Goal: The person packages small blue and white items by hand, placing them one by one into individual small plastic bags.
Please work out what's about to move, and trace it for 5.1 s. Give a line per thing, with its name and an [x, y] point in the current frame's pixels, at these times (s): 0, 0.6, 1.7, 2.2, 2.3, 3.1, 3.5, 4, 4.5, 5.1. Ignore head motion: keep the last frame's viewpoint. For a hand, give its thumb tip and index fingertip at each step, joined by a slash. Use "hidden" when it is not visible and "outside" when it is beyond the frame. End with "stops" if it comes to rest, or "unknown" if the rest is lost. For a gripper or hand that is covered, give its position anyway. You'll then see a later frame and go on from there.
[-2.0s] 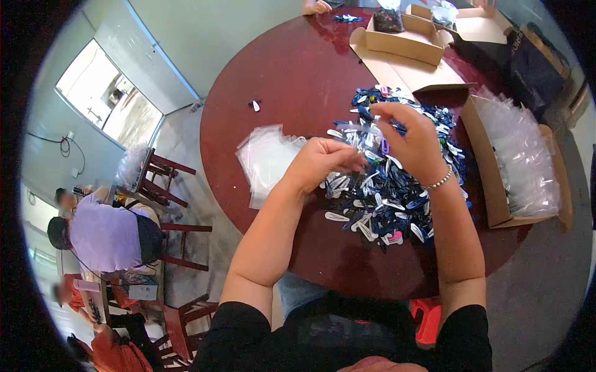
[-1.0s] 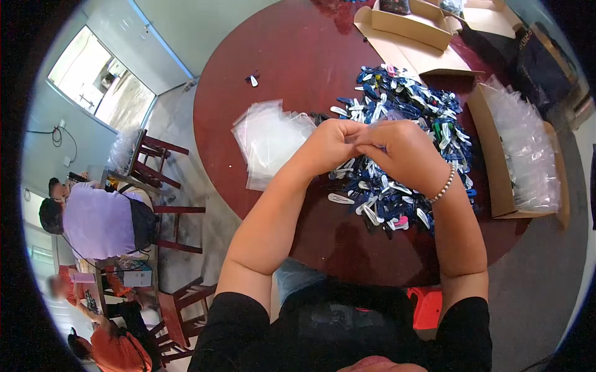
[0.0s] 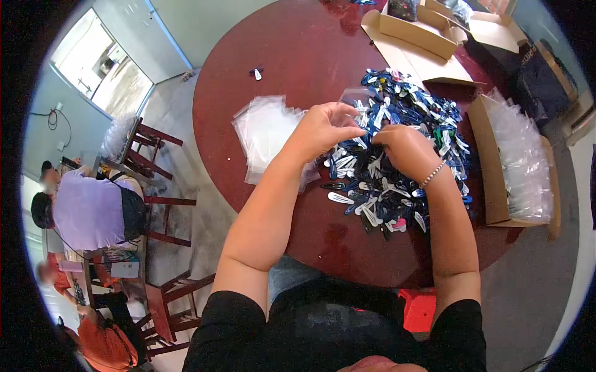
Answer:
small clear plastic bag: [352, 110] [359, 112] [349, 101] [350, 103] [350, 102] [354, 105] [361, 111] [360, 111] [330, 93] [335, 94]
left hand: [361, 133]/[358, 117] [364, 137]/[361, 121] [362, 126]/[359, 115] [363, 128]/[359, 117] [363, 127]/[359, 117] [365, 130]/[362, 120] [367, 138]/[368, 123] [370, 139]/[373, 125] [347, 105]/[348, 101] [352, 110]/[352, 105]
right hand: [386, 148]/[380, 141] [389, 136]/[385, 131] [385, 153]/[388, 148] [391, 146]/[391, 137] [392, 146]/[391, 135] [393, 146]/[392, 142] [397, 117]/[390, 108] [406, 109]/[402, 96] [415, 139]/[429, 133] [436, 126]/[435, 124]

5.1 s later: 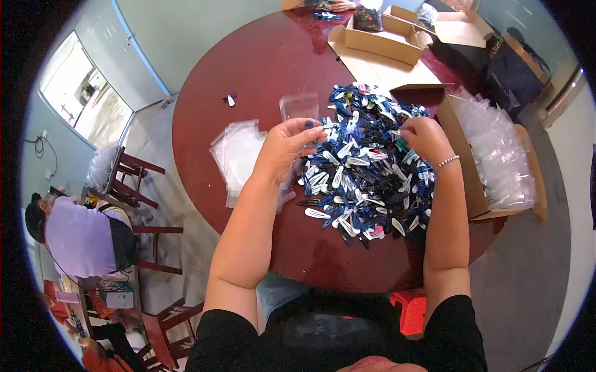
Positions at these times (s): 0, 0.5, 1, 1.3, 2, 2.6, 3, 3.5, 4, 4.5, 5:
small clear plastic bag: [301, 115] [308, 118] [312, 120] [317, 122] [326, 132] [326, 131] [324, 131] [423, 97] [507, 178] [504, 188] hidden
left hand: [318, 129]/[318, 124] [324, 134]/[324, 128] [328, 138]/[327, 131] [330, 140]/[330, 134] [336, 147]/[341, 142] [339, 151]/[349, 143] [319, 128]/[342, 132] [342, 148]/[349, 146] [350, 157]/[354, 154] stops
right hand: [403, 132]/[403, 131] [370, 154]/[371, 149] [371, 147]/[377, 142] [365, 138]/[362, 134] [366, 123]/[365, 116] [362, 121]/[356, 114] [340, 143]/[342, 116] [418, 108]/[421, 108] [500, 181]/[511, 178] [496, 201]/[507, 177] [494, 189]/[488, 178]

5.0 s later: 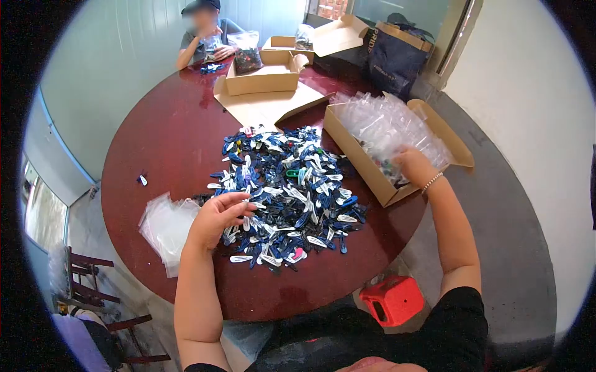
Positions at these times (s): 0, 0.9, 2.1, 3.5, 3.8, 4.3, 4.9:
left hand: [243, 203]/[248, 196] [260, 205]/[261, 193] [396, 212]/[399, 189] [280, 210]/[283, 199] [284, 214]/[284, 203] [292, 222]/[291, 211] [276, 201]/[275, 192]
right hand: [400, 168]/[390, 162] [402, 187]/[385, 175] [378, 171]/[356, 148] [399, 192]/[394, 180] [360, 205]/[361, 178] [388, 223]/[395, 207] [374, 225]/[374, 214]

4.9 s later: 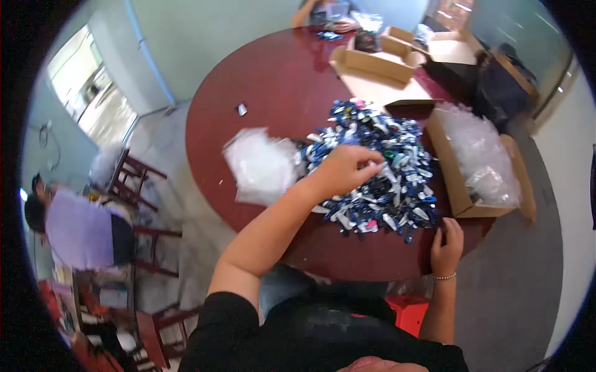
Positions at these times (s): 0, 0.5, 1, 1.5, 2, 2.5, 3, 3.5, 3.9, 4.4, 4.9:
small clear plastic bag: hidden hidden hidden hidden [284, 168] [295, 180] [345, 133] [357, 125] [350, 123] [350, 120] [351, 125]
left hand: [379, 169]/[379, 161] [285, 170]/[279, 156] [284, 180]/[275, 165] [283, 183]/[275, 166] [282, 183]/[276, 166] [280, 184]/[275, 167] [334, 164]/[334, 144] [347, 134]/[351, 136] [344, 134]/[348, 135] [345, 132]/[347, 137] [349, 137]/[352, 138]
right hand: [442, 230]/[446, 219] [392, 199]/[389, 187] [305, 177]/[300, 170] [305, 175]/[307, 176] [299, 176]/[295, 170] [304, 194]/[320, 187] [365, 131]/[355, 131] [379, 128]/[368, 112] [372, 124]/[369, 120] [371, 121]/[373, 120] [366, 128]/[359, 125]

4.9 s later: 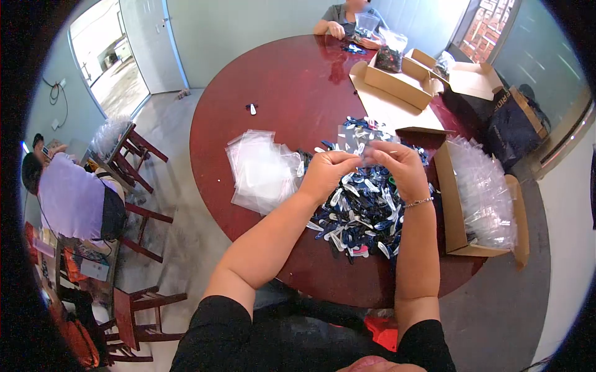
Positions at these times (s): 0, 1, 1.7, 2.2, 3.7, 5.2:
small clear plastic bag: [361, 147] [341, 162] [362, 189] [354, 160] [355, 168] [356, 157]
left hand: [357, 159]/[359, 160] [336, 160]/[343, 154] [356, 195]/[371, 178] [342, 171]/[342, 154] [349, 176]/[347, 156] [351, 172]/[345, 150]
right hand: [375, 153]/[369, 148] [350, 175]/[343, 165] [364, 208]/[355, 194] [398, 176]/[398, 167] [375, 171]/[374, 162] [390, 169]/[391, 164]

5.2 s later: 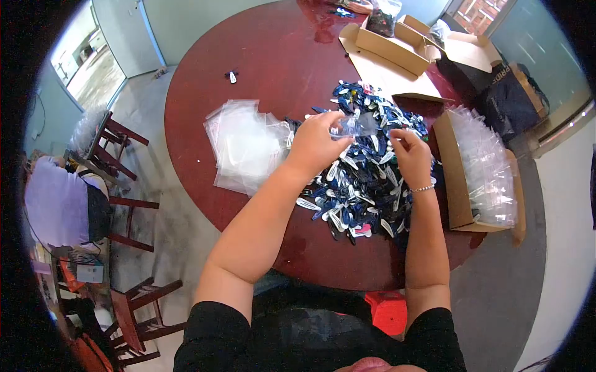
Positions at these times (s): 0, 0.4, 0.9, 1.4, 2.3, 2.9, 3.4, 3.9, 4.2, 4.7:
small clear plastic bag: [355, 126] [354, 127] [360, 138] [339, 117] [349, 123] [358, 137] [359, 129] [442, 145] [492, 201] hidden
left hand: [350, 142]/[342, 118] [348, 140]/[341, 117] [352, 147]/[346, 119] [350, 120]/[350, 118] [350, 132]/[336, 114] [354, 148]/[348, 119] [356, 122]/[376, 137] [370, 139]/[374, 143] [375, 148]/[377, 149] [338, 110]/[343, 113]
right hand: [392, 139]/[393, 133] [375, 162]/[375, 155] [384, 139]/[386, 131] [379, 150]/[376, 139] [393, 137]/[398, 125] [383, 142]/[379, 132] [382, 144]/[398, 109] [452, 148]/[452, 148] [498, 200]/[499, 197] [454, 190]/[465, 175]

